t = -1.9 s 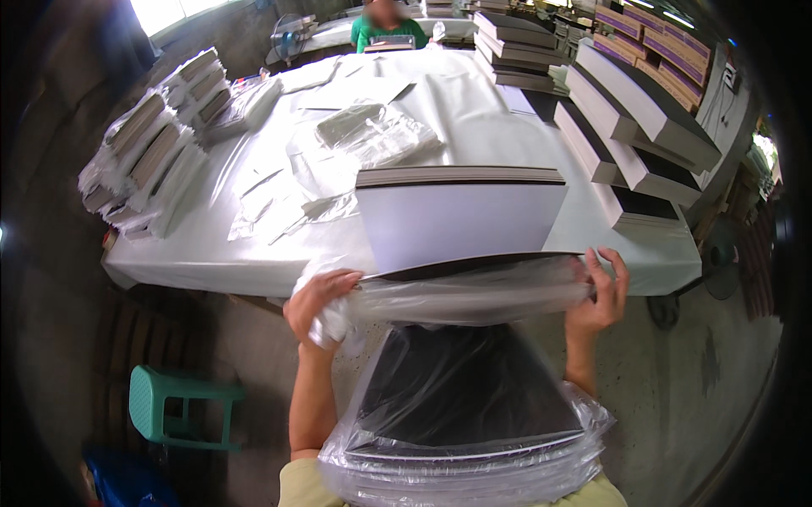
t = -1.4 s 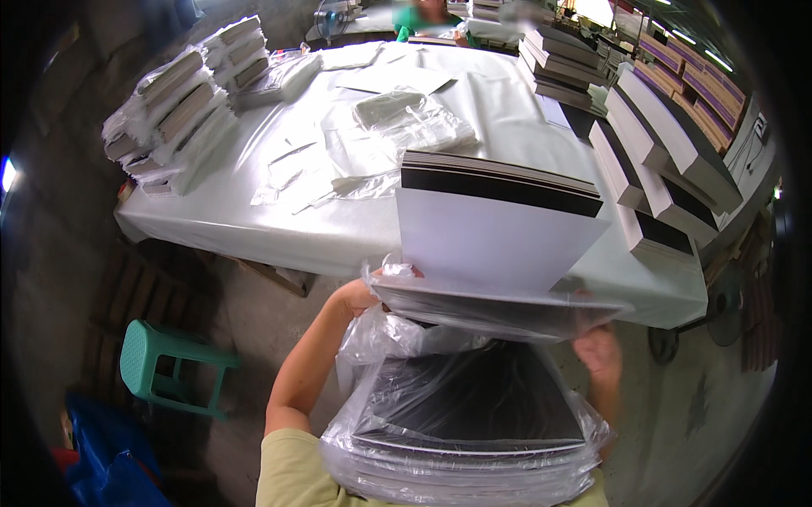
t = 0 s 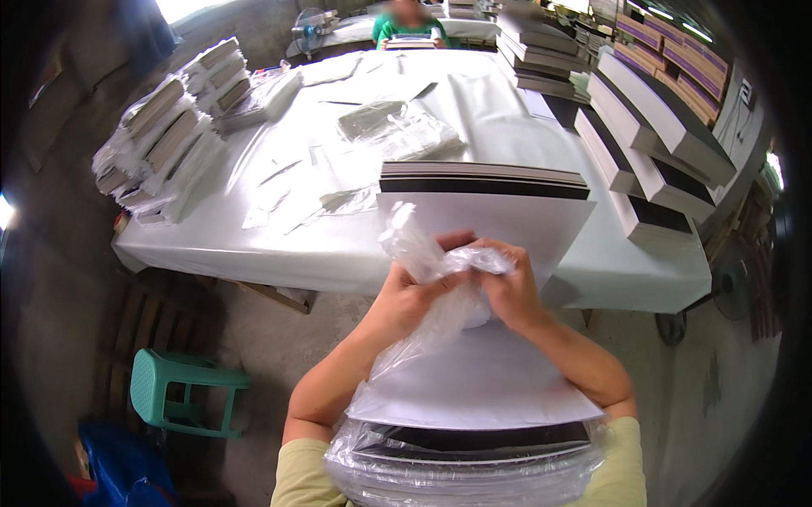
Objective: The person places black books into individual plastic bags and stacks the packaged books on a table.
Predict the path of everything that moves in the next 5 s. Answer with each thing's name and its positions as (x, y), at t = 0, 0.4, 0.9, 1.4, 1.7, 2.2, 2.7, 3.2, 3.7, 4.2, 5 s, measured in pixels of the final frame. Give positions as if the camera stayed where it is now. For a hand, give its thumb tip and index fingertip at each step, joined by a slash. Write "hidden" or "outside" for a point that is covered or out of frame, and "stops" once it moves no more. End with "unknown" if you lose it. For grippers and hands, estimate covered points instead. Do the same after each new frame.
bunch of clear plastic bags: (429, 285) (434, 286) (443, 291) (421, 293) (289, 313) (469, 302) (451, 294) (450, 303) (408, 325) (373, 327) (284, 301)
clear plastic bag: (457, 285) (494, 282) (494, 298) (521, 294) (518, 301) (604, 319) (593, 339) (590, 339) (630, 325) (557, 312) (493, 301)
left hand: (466, 273)/(456, 226) (455, 264)/(454, 261) (460, 256)/(470, 250) (415, 238)/(418, 261) (251, 269)/(243, 282) (504, 287)/(496, 261) (482, 276)/(470, 261) (461, 320)/(470, 277) (394, 392)/(433, 358) (401, 345)/(409, 297) (349, 295)/(337, 260)
right hand: (461, 267)/(456, 261) (502, 236)/(511, 213) (490, 255)/(497, 210) (533, 231)/(553, 177) (615, 232)/(626, 208) (506, 279)/(508, 279) (506, 264)/(504, 260) (522, 246)/(513, 263) (639, 193)/(626, 214) (517, 364)/(494, 366) (549, 330)/(534, 267)

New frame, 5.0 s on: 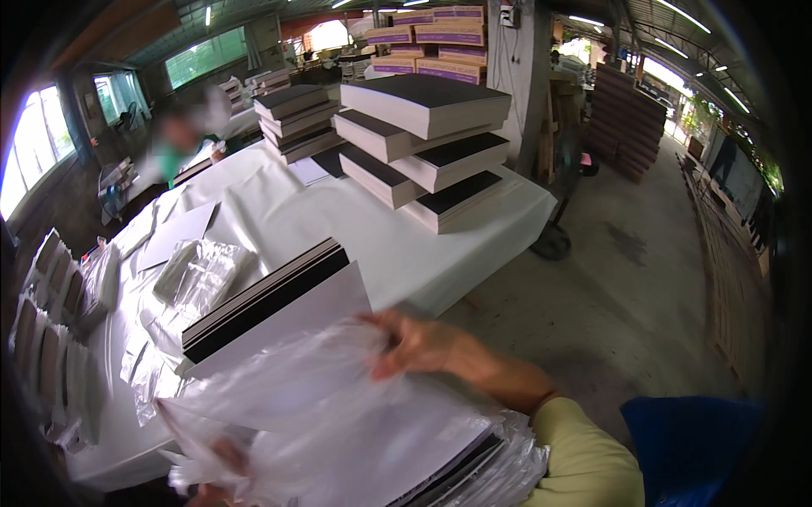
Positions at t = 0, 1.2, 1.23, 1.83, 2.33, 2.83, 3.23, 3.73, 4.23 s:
bunch of clear plastic bags: (197, 475) (276, 457) (279, 461) (290, 469) (243, 436) (286, 417) (224, 439) (283, 396) (291, 386)
thin black and white board: (292, 336) (338, 395) (342, 396) (400, 447) stops
clear plastic bag: (292, 412) (343, 395) (347, 395) (401, 450) stops
clear plastic bag: hidden hidden hidden hidden hidden (296, 400) (283, 400) (319, 419) (321, 415)
left hand: (234, 445)/(210, 422) (282, 419)/(281, 404) (283, 424)/(283, 411) (255, 442)/(246, 431) (182, 418)/(185, 372) (288, 391)/(289, 383) (174, 405)/(195, 423) (321, 359)/(310, 338) (312, 351)/(310, 348)
right hand: (382, 387)/(339, 345) (417, 331)/(400, 322) (412, 333)/(399, 327) (416, 356)/(414, 351) (266, 426)/(257, 391) (277, 384)/(275, 339) (314, 301)/(314, 280) (303, 328)/(307, 330) (306, 318)/(314, 338)

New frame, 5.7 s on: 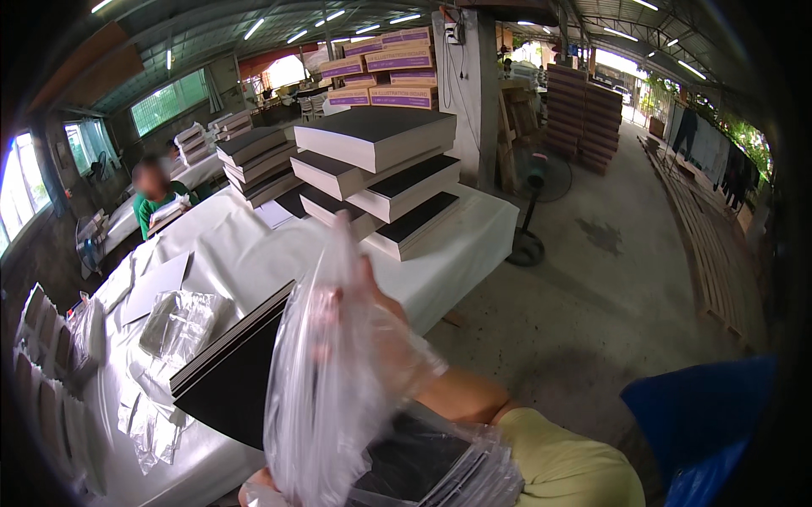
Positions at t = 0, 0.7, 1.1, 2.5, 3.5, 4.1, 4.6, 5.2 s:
bunch of clear plastic bags: (264, 494) (253, 453) hidden hidden (284, 436) (211, 478) (286, 408) (294, 408)
thin black and white board: (254, 387) (293, 384) (298, 396) (372, 427) (396, 467) stops
clear plastic bag: (327, 380) (267, 377) (299, 413) (372, 430) (391, 473) stops
clear plastic bag: hidden hidden hidden hidden (313, 440) (264, 439) (308, 424) (316, 419)
left hand: (287, 490)/(279, 460) (189, 426)/(168, 396) (232, 457)/(202, 446) (207, 466)/(203, 463) (252, 411)/(254, 403) (154, 451)/(169, 449) (292, 386)/(269, 365) (305, 389)/(291, 373)
right hand: (370, 266)/(312, 288) (331, 321)/(293, 291) (345, 346)/(328, 329) (389, 380)/(379, 378) (257, 389)/(254, 374) (309, 338)/(297, 307) (297, 377)/(285, 349) (294, 364)/(293, 360)

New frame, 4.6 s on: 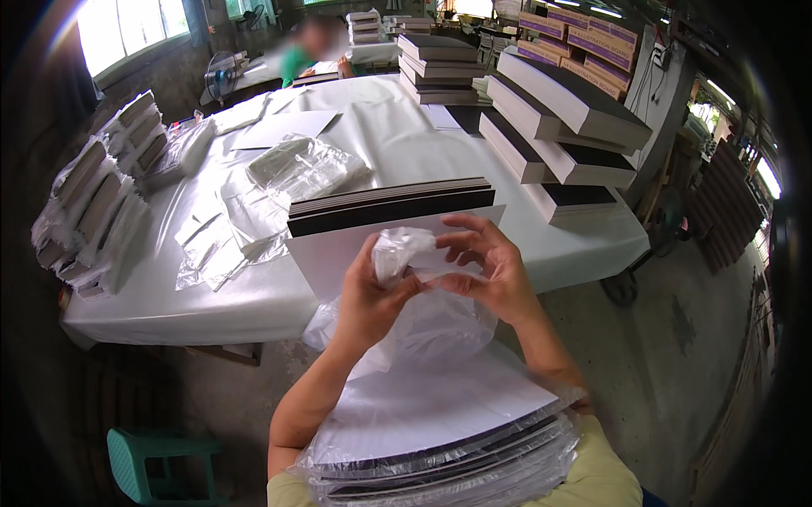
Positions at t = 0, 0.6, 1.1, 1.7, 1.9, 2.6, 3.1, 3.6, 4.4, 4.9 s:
bunch of clear plastic bags: (406, 292) (410, 296) (391, 333) (322, 364) (290, 362) (183, 343) (327, 300) (295, 319) (308, 369) (357, 307)
thin black and white board: (381, 260) (381, 260) (381, 260) (381, 260) (381, 260) (381, 260) (393, 265) (396, 294) (430, 402) (430, 402)
clear plastic bag: (438, 317) (442, 317) (448, 322) (454, 342) (321, 340) (340, 316) (405, 259) (402, 285) (431, 405) (431, 405)
left hand: (429, 272)/(413, 241) (436, 282)/(427, 260) (398, 361)/(426, 309) (355, 378)/(364, 358) (352, 374)/(360, 352) (286, 349)/(285, 316) (284, 284)/(284, 235) (310, 279)/(313, 265) (314, 350)/(309, 346) (361, 289)/(369, 257)
right hand: (442, 266)/(445, 233) (445, 252)/(444, 248) (490, 214)/(485, 229) (458, 334)/(431, 312) (450, 380)/(416, 368) (452, 306)/(450, 285) (500, 223)/(504, 195) (531, 254)/(524, 232) (480, 325)/(481, 320) (379, 282)/(377, 266)

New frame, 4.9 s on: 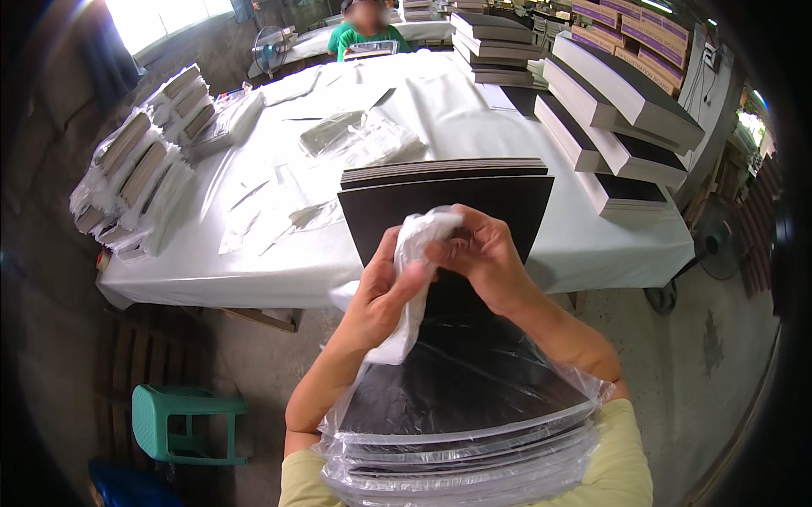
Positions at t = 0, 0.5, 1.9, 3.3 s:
bunch of clear plastic bags: (406, 279) (431, 295) (390, 314) (438, 305)
clear plastic bag: hidden (443, 269) (450, 273) (470, 302)
left hand: (412, 261)/(422, 230) (455, 274)/(443, 240) (346, 240)/(350, 260) (455, 255)/(457, 258)
right hand: (431, 256)/(430, 239) (457, 243)/(468, 221) (505, 220)/(510, 187) (481, 235)/(483, 261)

